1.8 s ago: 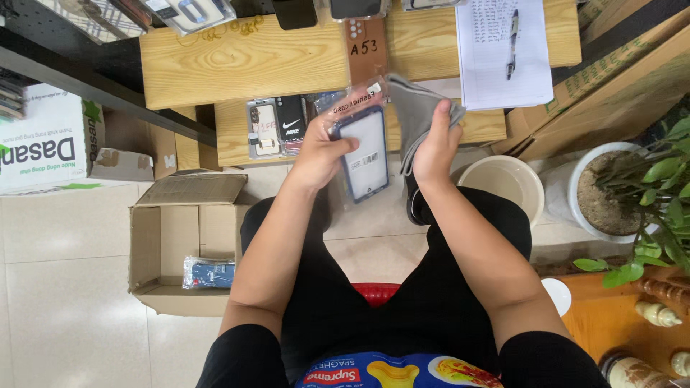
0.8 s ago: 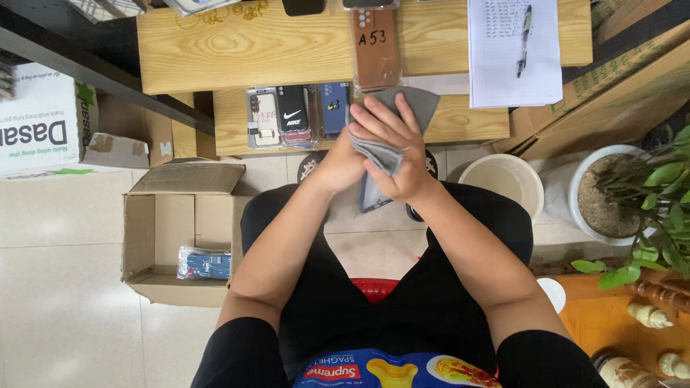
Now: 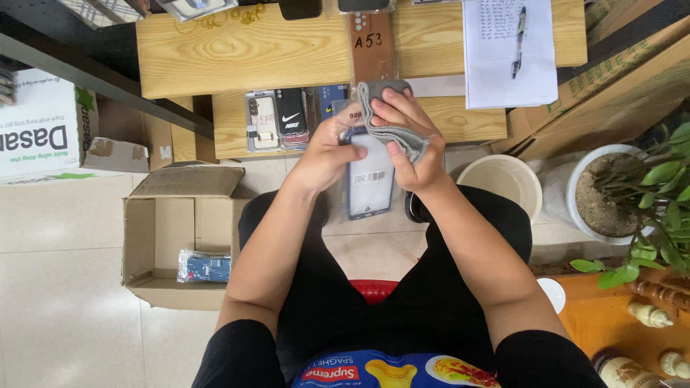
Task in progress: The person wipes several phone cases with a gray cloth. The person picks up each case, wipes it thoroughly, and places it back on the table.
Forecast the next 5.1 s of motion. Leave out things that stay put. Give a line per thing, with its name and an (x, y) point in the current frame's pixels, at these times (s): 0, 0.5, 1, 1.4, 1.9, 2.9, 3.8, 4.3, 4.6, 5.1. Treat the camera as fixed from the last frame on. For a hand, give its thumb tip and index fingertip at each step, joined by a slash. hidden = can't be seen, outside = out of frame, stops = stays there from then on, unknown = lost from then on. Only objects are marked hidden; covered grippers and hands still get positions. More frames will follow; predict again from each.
gray cloth: (392, 119) (417, 106) (394, 97) (404, 106) (401, 104) (394, 134) (424, 97) (368, 127) (396, 104) (401, 109)
clear phone case with navy rim, bagged: (369, 170) (359, 148) (367, 157) (366, 157) (368, 163) (320, 82) (374, 118) (354, 76) (380, 155) (346, 93)
left hand: (370, 154)/(379, 107) (360, 133)/(359, 76) (372, 147)/(376, 91) (362, 145)/(366, 95) (362, 139)/(370, 92) (306, 81)/(314, 77) (360, 119)/(363, 108) (324, 96)/(361, 95) (373, 123)/(396, 111) (339, 107)/(344, 89)
right hand: (389, 148)/(372, 124) (423, 115)/(404, 88) (389, 100)/(374, 102) (408, 95)/(406, 100) (401, 116)/(389, 91) (413, 105)/(413, 110) (447, 89)/(451, 88) (333, 160)/(330, 123) (382, 120)/(387, 78) (396, 130)/(394, 90)

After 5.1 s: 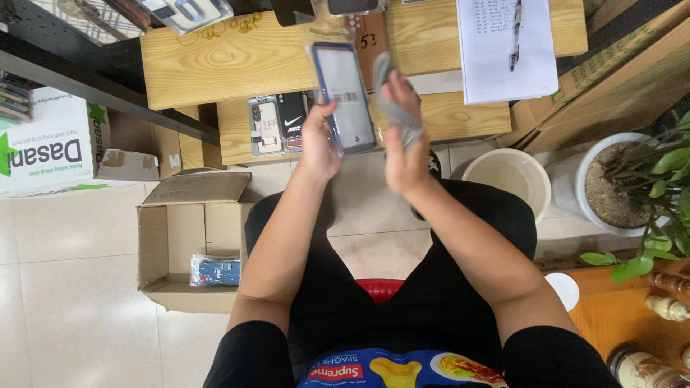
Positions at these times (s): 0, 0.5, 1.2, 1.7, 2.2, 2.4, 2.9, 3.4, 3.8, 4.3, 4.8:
gray cloth: (395, 108) (373, 126) (436, 88) (354, 180) (410, 124) (409, 121) (392, 125) (446, 83) (452, 86) (459, 89) (493, 85)
clear phone case with navy rim, bagged: (343, 95) (377, 71) (411, 127) (315, 77) (374, 101) (350, 90) (354, 98) (388, 111) (358, 78) (365, 52) (372, 77)
left hand: (336, 109)/(341, 91) (359, 117)/(382, 101) (410, 167)/(405, 110) (311, 91)/(289, 68) (383, 120)/(349, 81) (357, 104)/(305, 79) (370, 115)/(319, 89) (382, 132)/(351, 96) (348, 91)/(335, 72) (358, 50)/(337, 27) (365, 120)/(359, 138)
right hand: (390, 128)/(386, 89) (366, 138)/(362, 94) (466, 77)/(438, 54) (362, 182)/(347, 145) (438, 116)/(407, 81) (457, 100)/(413, 96) (409, 138)/(389, 120) (486, 77)/(455, 60) (506, 74)/(478, 57) (510, 72)/(480, 61) (557, 76)/(523, 53)

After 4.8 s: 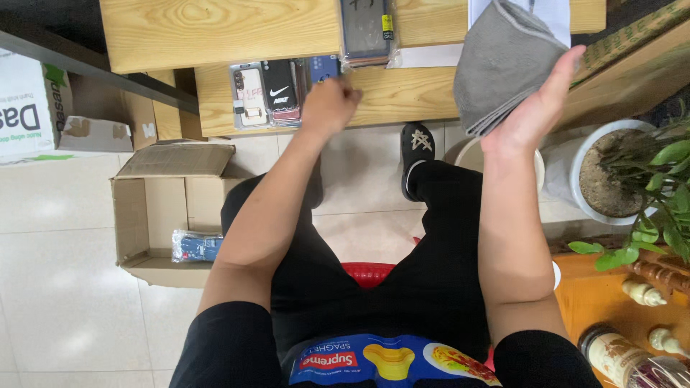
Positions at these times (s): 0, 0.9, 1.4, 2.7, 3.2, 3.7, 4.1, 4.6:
gray cloth: (505, 67) (447, 85) (436, 87) (424, 154) (418, 149) (424, 224) (427, 267) (395, 285)
lavender phone case, bagged: (323, 71) (297, 76) (312, 76) (364, 160) (322, 206) (313, 274) (277, 282) (259, 307)
left hand: (359, 97)/(351, 116) (309, 101)/(313, 113) (317, 101)/(323, 121) (376, 172)/(360, 171) (355, 223)/(335, 201) (328, 265)/(325, 247) (290, 275)/(275, 255) (327, 317)/(318, 306)
right hand: (580, 61)/(542, 30) (507, 62)/(485, 41) (476, 64)/(462, 54) (440, 129)/(456, 144) (459, 143)/(434, 138) (442, 233)/(433, 211) (482, 255)/(435, 239) (443, 271)/(396, 260)

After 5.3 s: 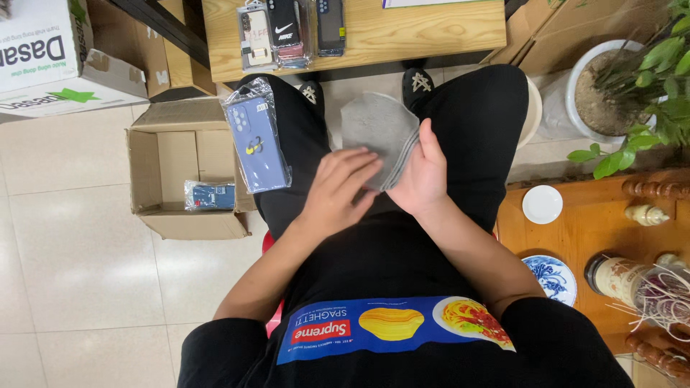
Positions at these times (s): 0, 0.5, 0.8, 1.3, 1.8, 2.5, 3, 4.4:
gray cloth: (379, 136) (357, 163) (356, 172) (357, 168) (368, 160) (380, 168) (379, 164) (403, 146)
left hand: (379, 191)/(383, 167) (351, 161)/(355, 161) (359, 167)/(359, 170) (355, 161)/(368, 161) (365, 170)/(370, 158) (347, 179)/(350, 137) (340, 171)/(331, 167) (262, 144)/(236, 138)
right hand: (428, 122)/(378, 113) (400, 160)/(441, 117) (349, 206)/(373, 168) (376, 164)/(378, 163) (382, 165)/(379, 158) (398, 170)/(394, 154) (405, 169)/(408, 167) (416, 138)/(410, 133)

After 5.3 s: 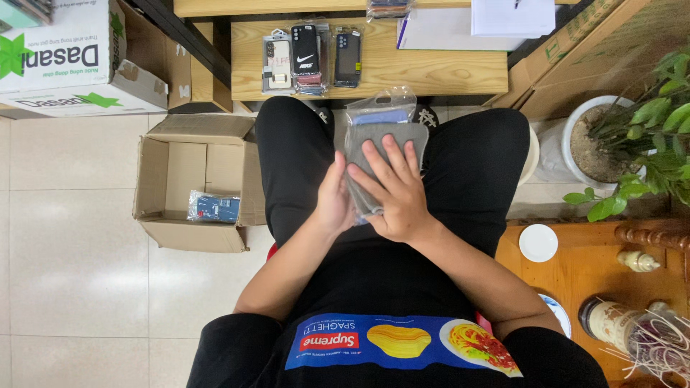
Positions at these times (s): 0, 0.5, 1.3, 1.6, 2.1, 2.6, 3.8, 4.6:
gray cloth: (386, 156) (388, 198) (378, 172) (360, 189) (422, 162) (416, 158) (448, 36) (456, 4)
lavender phone case, bagged: (377, 127) (338, 117) (369, 132) (334, 114) (349, 126) (341, 134) (367, 26) (407, 43)
left hand: (335, 150)/(384, 152) (319, 120)/(318, 84) (337, 152)/(355, 115) (308, 118)/(309, 76) (359, 152)/(350, 121) (365, 161)/(361, 148) (369, 59)/(361, 33) (404, 58)/(406, 29)
right hand: (360, 223)/(348, 171) (393, 203)/(378, 176) (350, 235)/(336, 192) (361, 237)/(340, 208) (440, 162)/(414, 148) (415, 172)/(413, 133) (473, 30)/(470, 34) (445, 25)/outside

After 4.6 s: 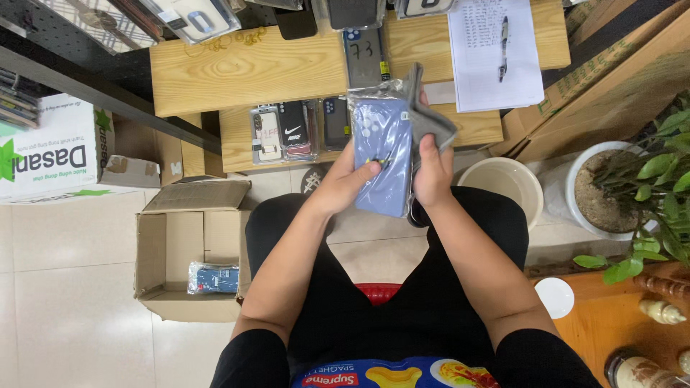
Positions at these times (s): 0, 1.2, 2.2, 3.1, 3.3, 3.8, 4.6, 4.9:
gray cloth: (428, 116) (424, 119) (400, 114) (356, 170) (383, 144) (366, 177) (400, 126) (403, 135)
lavender phone case, bagged: (382, 154) (379, 151) (384, 171) (348, 113) (371, 172) (333, 125) (376, 160) (374, 169)
left hand: (381, 167)/(381, 132) (381, 160)/(372, 122) (384, 166)/(399, 141) (337, 132)/(339, 104) (369, 150)/(369, 118) (325, 122)/(315, 100) (382, 154)/(367, 118) (392, 162)/(373, 116)
right hand: (419, 140)/(415, 108) (416, 113)/(413, 96) (400, 130)/(401, 94) (351, 189)/(341, 156) (380, 163)/(373, 130) (365, 194)/(355, 162) (401, 148)/(389, 115) (405, 149)/(403, 120)

